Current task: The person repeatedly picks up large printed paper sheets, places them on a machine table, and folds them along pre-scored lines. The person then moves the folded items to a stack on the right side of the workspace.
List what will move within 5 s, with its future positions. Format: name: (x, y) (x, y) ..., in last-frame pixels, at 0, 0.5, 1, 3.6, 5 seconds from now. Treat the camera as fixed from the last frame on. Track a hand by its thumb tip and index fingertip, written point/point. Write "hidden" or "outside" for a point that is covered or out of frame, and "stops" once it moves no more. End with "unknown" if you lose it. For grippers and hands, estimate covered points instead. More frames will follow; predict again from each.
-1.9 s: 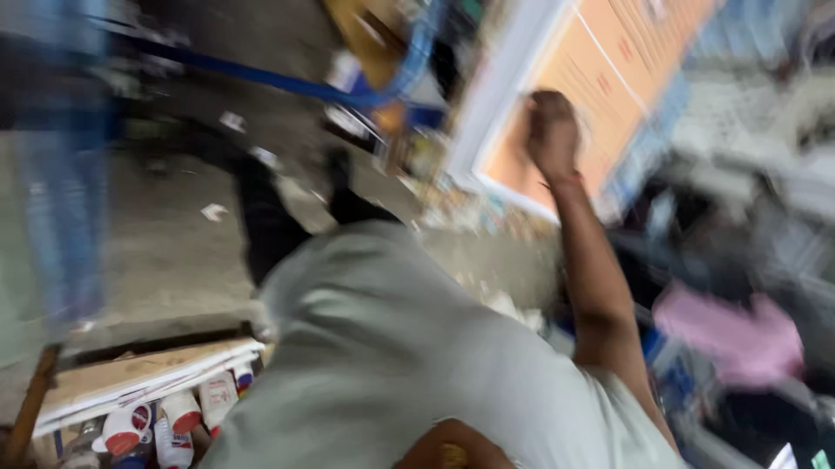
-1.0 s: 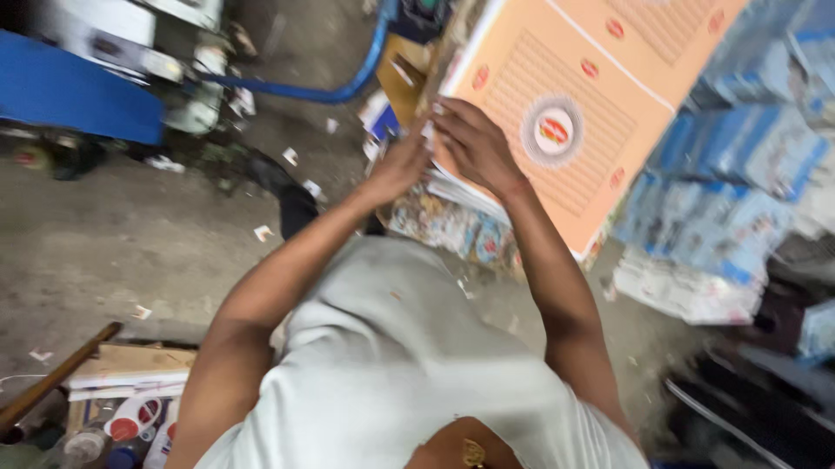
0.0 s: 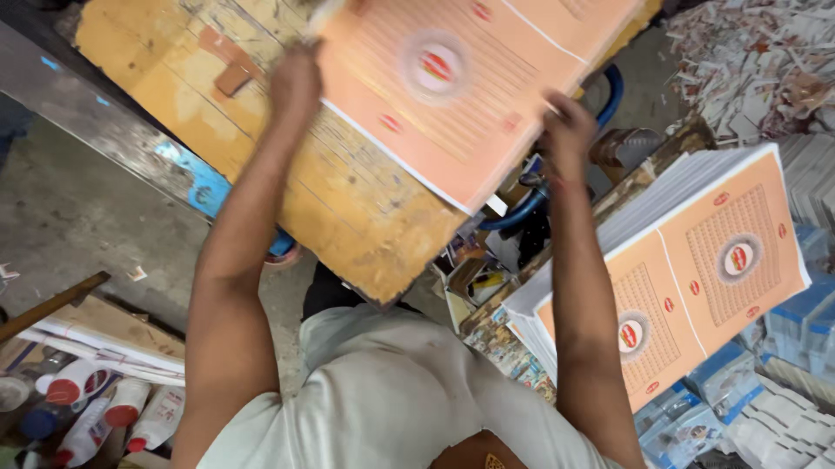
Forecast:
orange printed paper sheet: (678, 289) (678, 289) (684, 348) hidden hidden
orange printed paper sheet: hidden hidden hidden (772, 366) outside
left hand: (311, 59)/(315, 50) (336, 65)/(329, 57) unknown
right hand: (547, 118)/(552, 100) (587, 233)/(586, 222) (611, 332)/(601, 323) (635, 328)/(634, 320) (518, 13)/outside

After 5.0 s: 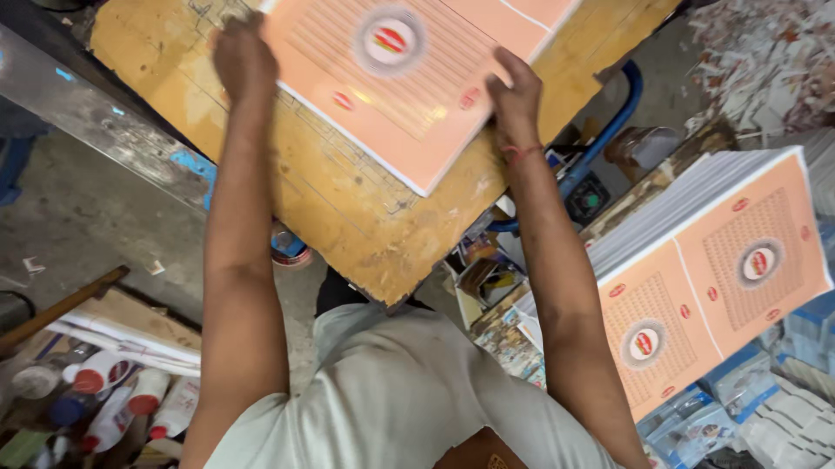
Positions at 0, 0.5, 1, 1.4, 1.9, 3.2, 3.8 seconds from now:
orange printed paper sheet: (701, 297) (701, 297) (755, 392) (752, 389) (745, 360) (769, 385) (826, 397)
right hand: (499, 82)/(508, 55) (653, 347)/(663, 327) (617, 343)/(614, 336) (679, 419)/(683, 410) (631, 324)/(631, 321) (626, 335)/(616, 315) (725, 405)/(745, 398)

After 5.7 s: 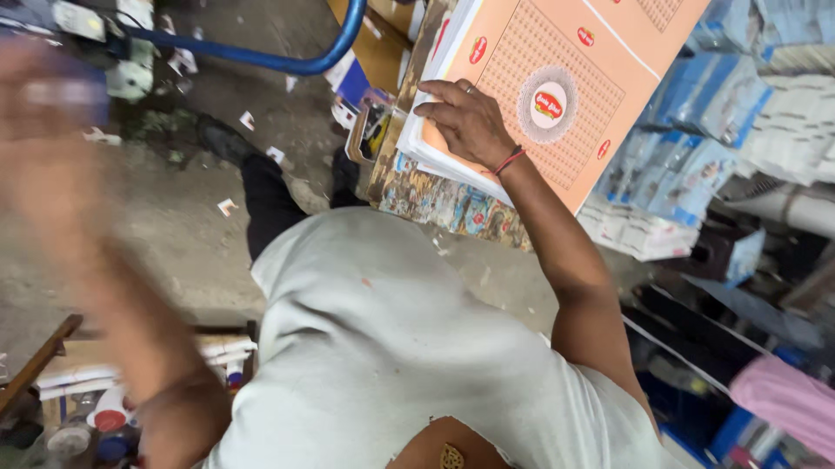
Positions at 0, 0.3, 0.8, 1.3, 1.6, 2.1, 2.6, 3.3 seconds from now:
orange printed paper sheet: (568, 72) (606, 64) outside outside outside hidden hidden hidden
orange printed paper sheet: hidden hidden (526, 42) (526, 42) (526, 42) (526, 42) (609, 68) outside
left hand: (178, 98)/(125, 42) (424, 128)/(421, 85) (586, 23)/(594, 19) (68, 34)/outside outside unknown
right hand: (434, 119)/(419, 113) (455, 116)/(449, 105) (608, 108)/(631, 80) outside outside (491, 112)/(485, 92) (462, 125)/(451, 121) (626, 98)/(646, 62)

